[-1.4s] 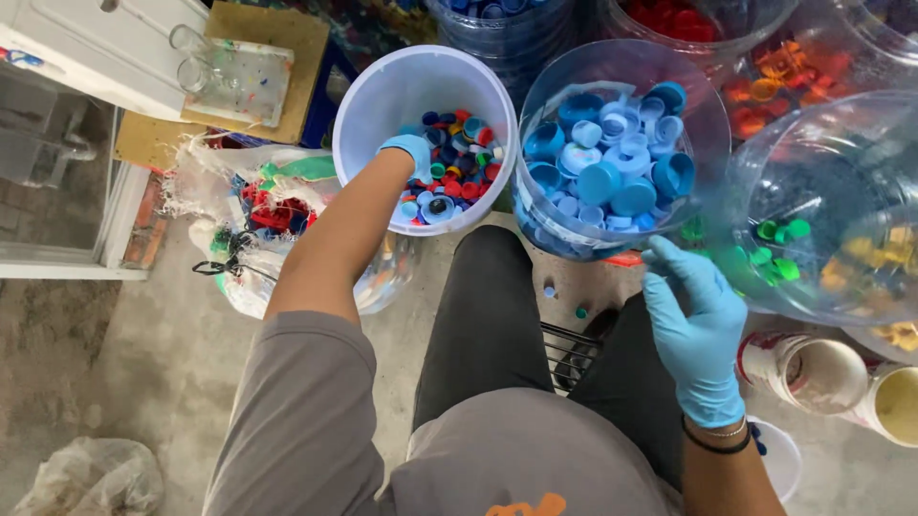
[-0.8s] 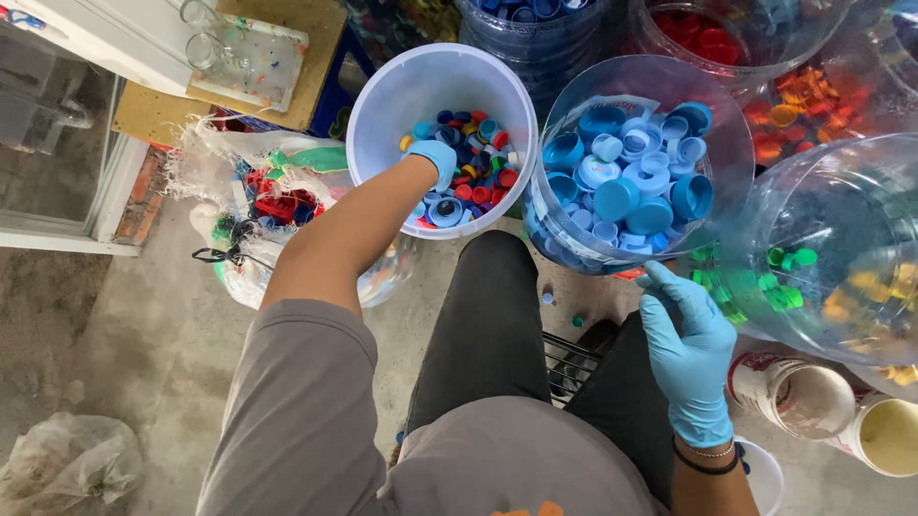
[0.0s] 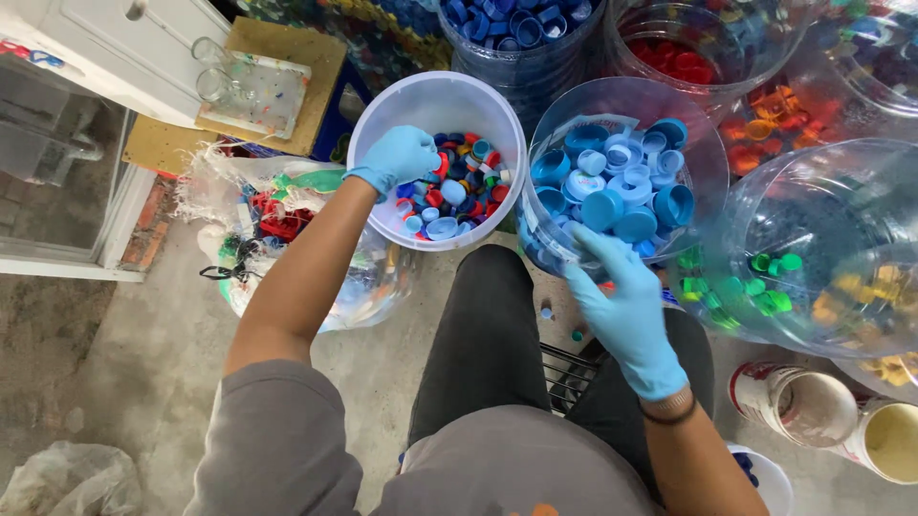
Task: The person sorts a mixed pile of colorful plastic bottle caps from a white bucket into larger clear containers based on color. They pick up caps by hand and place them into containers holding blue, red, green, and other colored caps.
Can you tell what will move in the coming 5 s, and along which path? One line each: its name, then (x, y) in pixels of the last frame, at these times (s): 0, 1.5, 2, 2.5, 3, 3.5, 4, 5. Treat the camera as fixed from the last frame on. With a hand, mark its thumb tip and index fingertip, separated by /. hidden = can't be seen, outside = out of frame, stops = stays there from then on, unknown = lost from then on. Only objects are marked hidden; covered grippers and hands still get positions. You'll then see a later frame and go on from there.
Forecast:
red bottle cap: hidden (471, 159) (566, 109) hidden hidden hidden hidden hidden
left hand: (435, 159)/(435, 159) (473, 164)/(478, 151) (561, 111)/(556, 107) (499, 80)/(505, 71) (455, 196)/(453, 185) (459, 188)/(451, 181) (462, 180)/(459, 182) (457, 201)/(457, 163)
right hand: (568, 262)/(573, 224) (713, 31)/(719, 1) (570, 99)/(572, 89) (672, 16)/(676, 7) (675, 57)/(680, 18) (621, 163)/(616, 134) (613, 202)/(610, 173) (459, 218)/(456, 177)

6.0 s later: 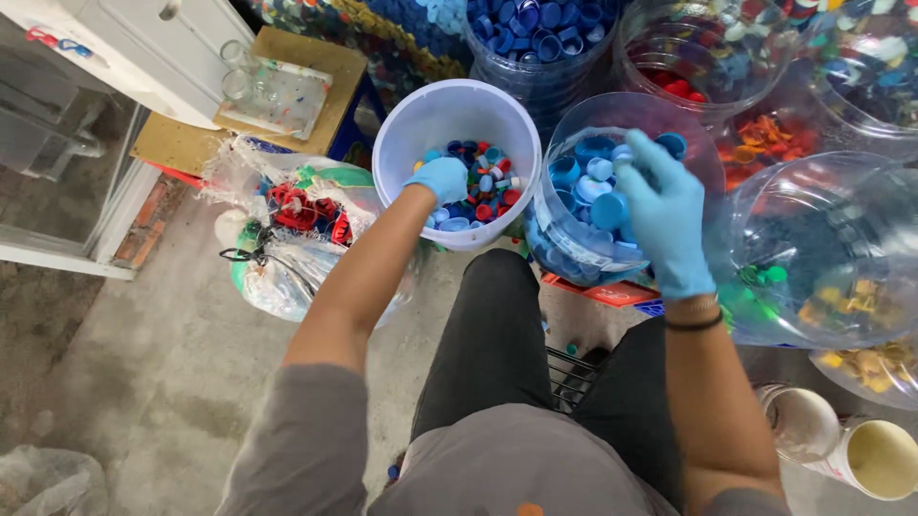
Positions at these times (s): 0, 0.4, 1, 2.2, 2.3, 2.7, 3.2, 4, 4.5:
left hand: (463, 188)/(462, 185) (477, 200)/(477, 187) (460, 186)/(457, 177) (476, 155)/(475, 150) (450, 172)/(448, 172) (443, 195)/(442, 183) (440, 186)/(447, 183) (464, 178)/(464, 165) (524, 158)/(532, 147)
right hand: (622, 168)/(632, 127) (585, 250)/(593, 211) (582, 250)/(587, 216) (679, 66)/(718, 12) (696, 65)/(739, 14) (630, 155)/(643, 117) (615, 184)/(627, 149) (605, 191)/(618, 159) (508, 163)/(510, 121)

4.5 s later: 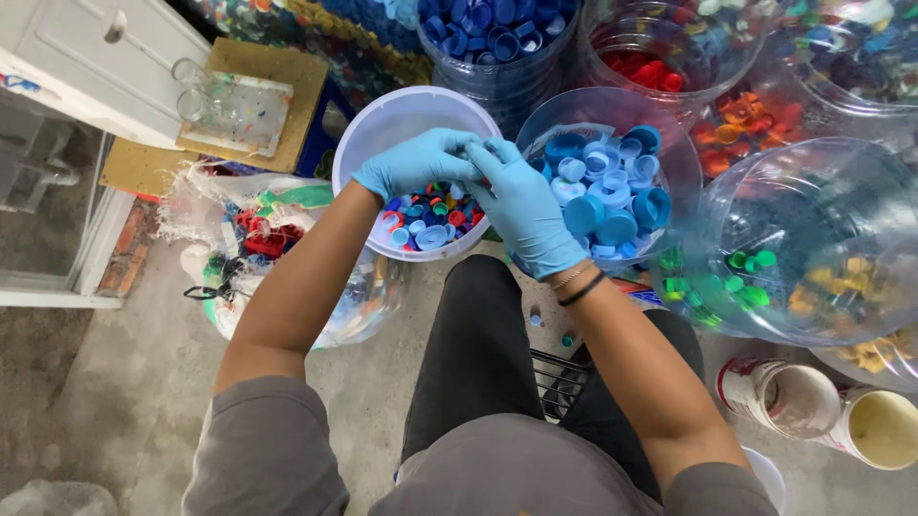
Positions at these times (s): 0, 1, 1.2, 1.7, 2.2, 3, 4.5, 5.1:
left hand: (483, 175)/(491, 162) (409, 209)/(408, 190) (409, 212)/(412, 198) (424, 205)/(434, 195) (530, 190)/(532, 160) (459, 191)/(455, 182) (482, 188)/(481, 184) (483, 188)/(476, 189)
right hand: (466, 182)/(464, 138) (622, 70)/(638, 44) (609, 107)/(609, 81) (601, 155)/(597, 126) (526, 203)/(529, 164) (595, 217)/(598, 182) (604, 199)/(607, 162) (592, 207)/(598, 175)

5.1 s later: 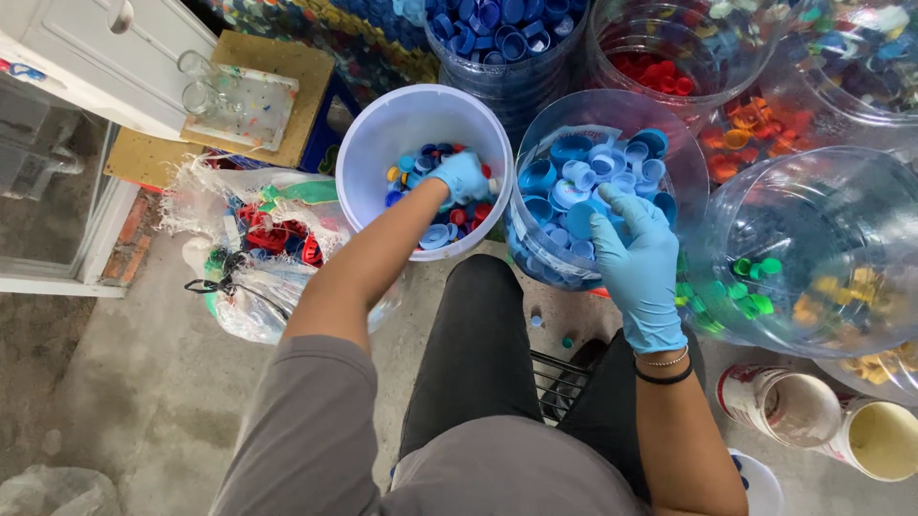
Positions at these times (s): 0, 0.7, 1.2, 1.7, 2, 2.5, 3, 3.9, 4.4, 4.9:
red bottle cap: hidden hidden hidden (481, 159) (518, 191) (666, 57) hidden hidden hidden hidden
left hand: (487, 191)/(480, 192) (535, 200)/(526, 176) (467, 195)/(488, 178) (477, 165)/(479, 164) (505, 204)/(520, 193) (472, 154)/(481, 143) (409, 202)/(409, 189) (422, 205)/(417, 173) (432, 159)/(445, 135) (563, 185)/(561, 129)
right hand: (596, 216)/(602, 184) (517, 199)/(530, 173) (623, 217)/(633, 180) (598, 224)/(608, 190) (518, 218)/(531, 169) (641, 64)/outside (604, 169)/(613, 129) (606, 203)/(612, 171) (576, 215)/(588, 180) (552, 179)/(559, 151)

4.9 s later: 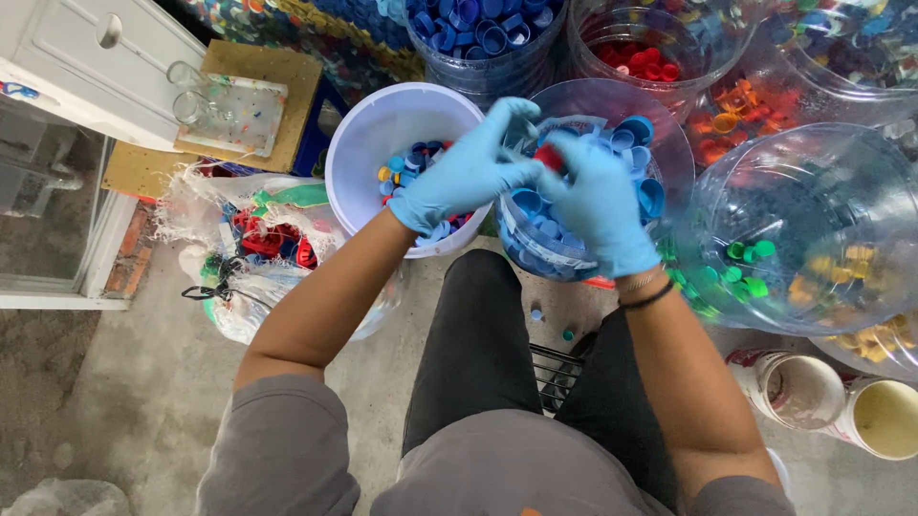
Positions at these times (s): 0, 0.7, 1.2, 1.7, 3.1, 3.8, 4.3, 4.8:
left hand: (545, 170)/(542, 116) (437, 157)/(437, 150) (431, 138)/(424, 126) (509, 217)/(518, 174) (463, 173)/(460, 172) (459, 189)/(450, 175) (482, 181)/(485, 177) (462, 130)/(463, 127)
right hand: (536, 166)/(542, 138) (584, 137)/(598, 97) (566, 202)/(575, 166) (504, 217)/(509, 188) (583, 214)/(589, 178) (581, 217)/(590, 181) (516, 222)/(534, 172) (588, 195)/(603, 148)

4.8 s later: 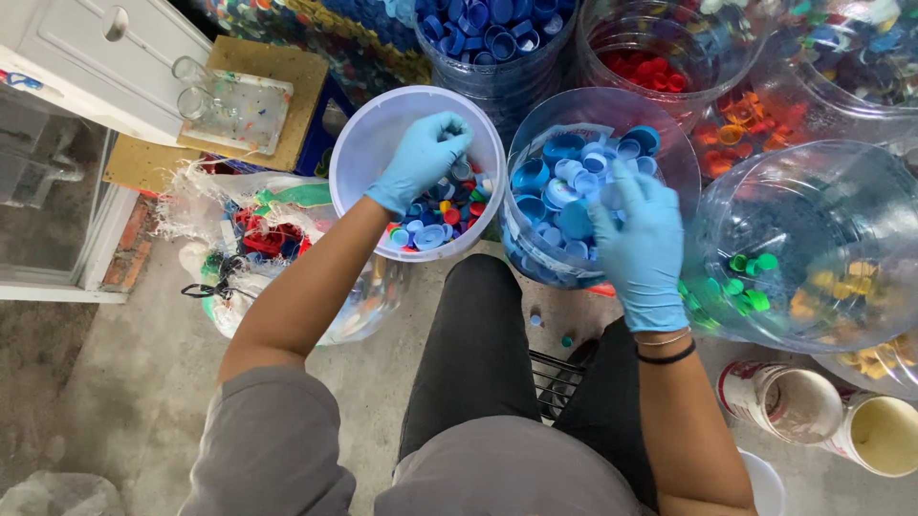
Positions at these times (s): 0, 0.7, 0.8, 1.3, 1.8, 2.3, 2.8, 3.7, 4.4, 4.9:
white bottle cap: hidden hidden hidden hidden hidden hidden hidden (417, 161) (427, 157) (435, 155)
gray-blue bottle cap: hidden hidden hidden hidden hidden hidden hidden (434, 149) (451, 148) (465, 148)
left hand: (470, 137)/(471, 134) (464, 170)/(456, 164) (465, 157)/(462, 141) (533, 200)/(552, 160) (484, 177)/(483, 169) (496, 194)/(491, 178) (499, 194)/(496, 185) (425, 137)/(442, 136) (443, 133)/(449, 130) (433, 129)/(449, 126)
right hand: (595, 208)/(612, 162) (591, 208)/(602, 180) (576, 212)/(591, 179) (532, 213)/(544, 173) (616, 205)/(629, 164) (596, 205)/(614, 177) (594, 201)/(614, 175) (489, 201)/(496, 164) (435, 157)/(440, 141) (458, 138)/(457, 142)

